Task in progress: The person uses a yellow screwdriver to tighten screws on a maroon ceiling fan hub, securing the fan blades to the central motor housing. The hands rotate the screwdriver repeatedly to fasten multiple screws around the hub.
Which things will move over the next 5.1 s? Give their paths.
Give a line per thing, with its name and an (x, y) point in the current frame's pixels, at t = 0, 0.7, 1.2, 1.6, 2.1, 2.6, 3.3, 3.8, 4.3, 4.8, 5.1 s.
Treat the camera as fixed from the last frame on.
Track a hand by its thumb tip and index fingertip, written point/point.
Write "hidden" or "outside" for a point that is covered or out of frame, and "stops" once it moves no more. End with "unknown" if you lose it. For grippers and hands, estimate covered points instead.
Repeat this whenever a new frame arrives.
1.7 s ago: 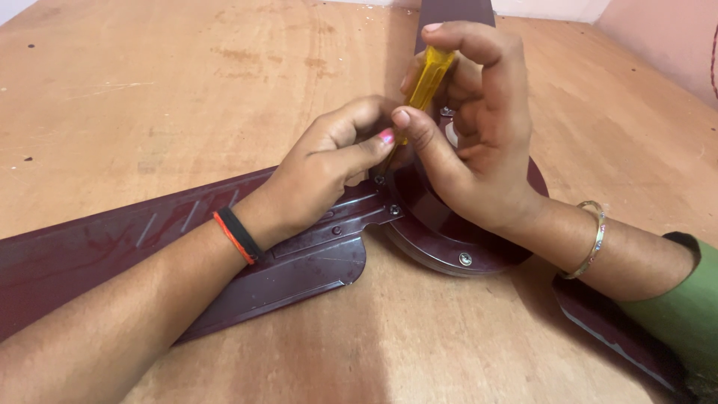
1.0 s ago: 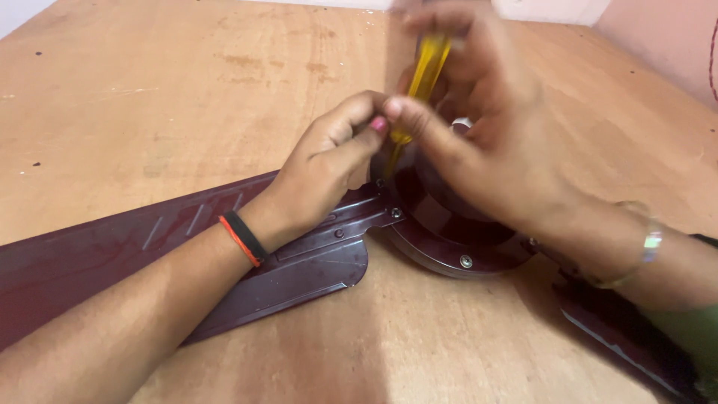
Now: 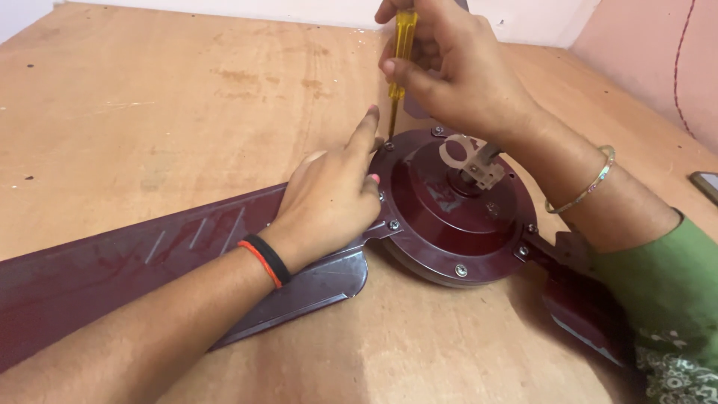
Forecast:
yellow screwdriver: (398, 74) (398, 76) (398, 80) (397, 85) (398, 86) (401, 85) (391, 87) (388, 88) (399, 86) stops
left hand: (369, 182)/(369, 105) (354, 189)/(374, 105) (353, 192)/(373, 109) (354, 184)/(385, 141) (355, 192)/(388, 136) (354, 194)/(387, 138) (356, 193)/(385, 139) (353, 194)/(384, 146) (353, 190)/(384, 146) (350, 195)/(372, 150) (347, 193)/(369, 137)
right hand: (388, 68)/(384, 23) (390, 70)/(383, 31) (392, 72)/(384, 38) (398, 70)/(378, 33) (378, 75)/(384, 35) (387, 71)/(385, 44) (397, 74)/(370, 25) (388, 81)/(370, 33) (392, 74)/(403, 77) (394, 76)/(386, 53) (386, 76)/(400, 60)

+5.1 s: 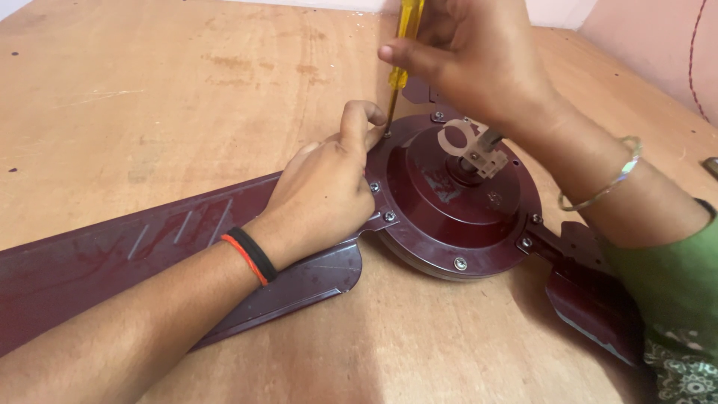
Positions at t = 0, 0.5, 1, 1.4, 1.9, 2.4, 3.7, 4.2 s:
left hand: (346, 178)/(370, 117) (349, 179)/(373, 121) (348, 179)/(373, 125) (347, 181)/(371, 125) (347, 177)/(372, 111) (348, 172)/(368, 107) (349, 173)/(366, 99) (349, 173)/(367, 100)
right hand: (388, 50)/(403, 32) (391, 39)/(395, 26) (397, 38)/(409, 26) (403, 34)/(402, 17) (397, 36)/(414, 22) (400, 28)/(408, 10) (393, 42)/(399, 20) (394, 34)/(412, 41)

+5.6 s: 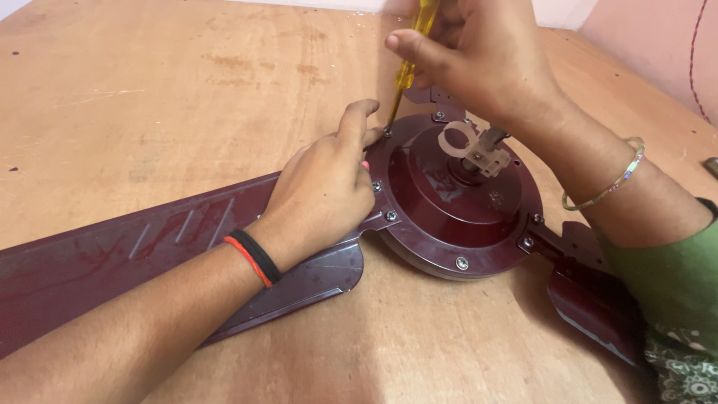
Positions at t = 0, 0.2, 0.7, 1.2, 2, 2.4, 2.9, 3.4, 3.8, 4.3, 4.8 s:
yellow screwdriver: (409, 62) (402, 63) (393, 66) (402, 63) (404, 64) (399, 64) (399, 64) (401, 63) (407, 62) (407, 59) (413, 59)
left hand: (353, 171)/(372, 100) (352, 173)/(369, 104) (356, 171)/(380, 103) (356, 171)/(383, 101) (354, 171)/(386, 91) (355, 171)/(386, 91) (353, 172)/(386, 93) (355, 171)/(382, 93) (358, 170)/(380, 95) stops
right hand: (400, 39)/(412, 29) (397, 47)/(393, 18) (408, 63)/(376, 19) (395, 42)/(395, 42) (388, 41)/(397, 31) (396, 45)/(390, 19) (395, 46)/(397, 25) (389, 53)/(404, 40) (390, 44)/(398, 14) (401, 39)/(395, 20) (393, 40)/(413, 21)

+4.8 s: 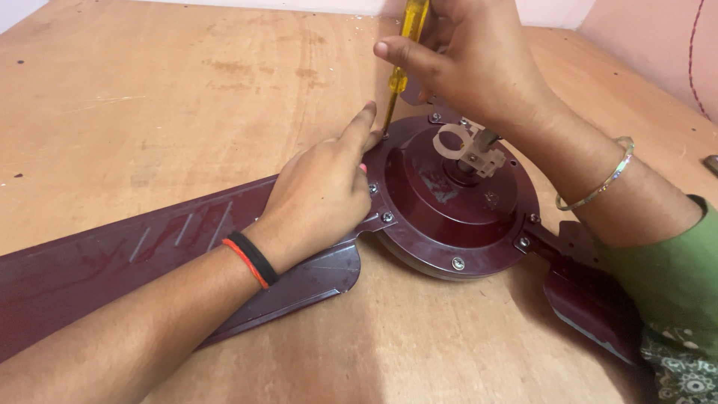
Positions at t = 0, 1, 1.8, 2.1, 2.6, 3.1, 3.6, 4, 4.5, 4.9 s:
right hand: (383, 48)/(403, 29) (386, 49)/(402, 45) (382, 44)/(406, 29) (391, 51)/(390, 26) (378, 52)/(407, 48) (387, 59)/(396, 40) (387, 60)/(410, 65) (390, 52)/(390, 32) (381, 50)/(401, 34) (387, 49)/(390, 31)

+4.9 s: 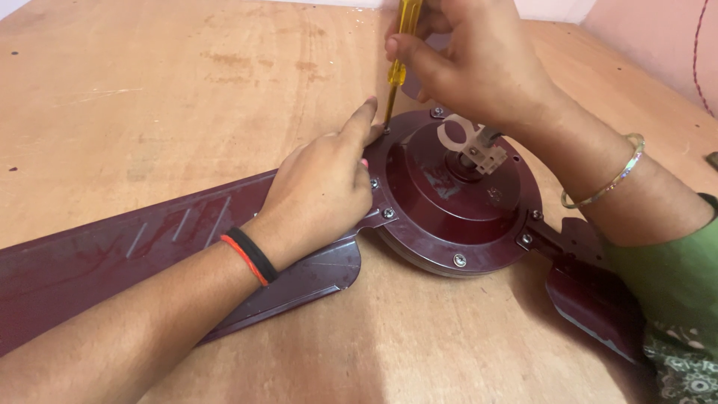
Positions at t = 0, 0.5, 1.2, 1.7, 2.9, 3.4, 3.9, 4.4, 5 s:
yellow screwdriver: (399, 61) (403, 60) (398, 61) (400, 60) (398, 59) (402, 57) (398, 57) (404, 58) (393, 90)
left hand: (357, 166)/(370, 93) (354, 167)/(369, 95) (355, 165)/(368, 94) (354, 167)/(367, 95) (356, 165)/(368, 94) (354, 164)/(367, 92) (355, 166)/(366, 93) (354, 164)/(366, 93) (342, 172)/(366, 94)
right hand: (393, 40)/(396, 21) (390, 38)/(402, 30) (388, 33)/(386, 23) (388, 29)/(403, 25) (391, 31)/(395, 15) (391, 32)/(408, 31) (391, 35)/(389, 26) (388, 35)/(403, 36) (382, 74)/(366, 25)

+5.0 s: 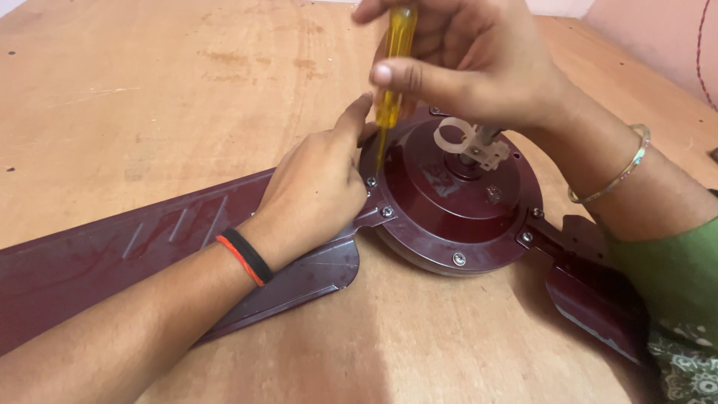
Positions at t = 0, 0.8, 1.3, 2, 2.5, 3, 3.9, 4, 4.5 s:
yellow screwdriver: (392, 90) (382, 97) (385, 97) (387, 99) (379, 99) (390, 101) (395, 103) (395, 103) (389, 99)
left hand: (340, 172)/(364, 93) (368, 144)/(369, 90) (383, 138)/(392, 107) (388, 123)/(400, 105) (376, 112)/(395, 125) (380, 120)/(402, 125) (385, 126)/(404, 114) (388, 129)/(398, 112) (381, 116)/(403, 118)
right hand: (379, 73)/(364, 23) (382, 76)/(350, 22) (377, 79)/(374, 41) (377, 88)/(375, 45) (391, 79)/(371, 28) (386, 86)/(370, 51) (377, 87)/(383, 71) (377, 90)/(384, 72) (389, 71)/(382, 45)

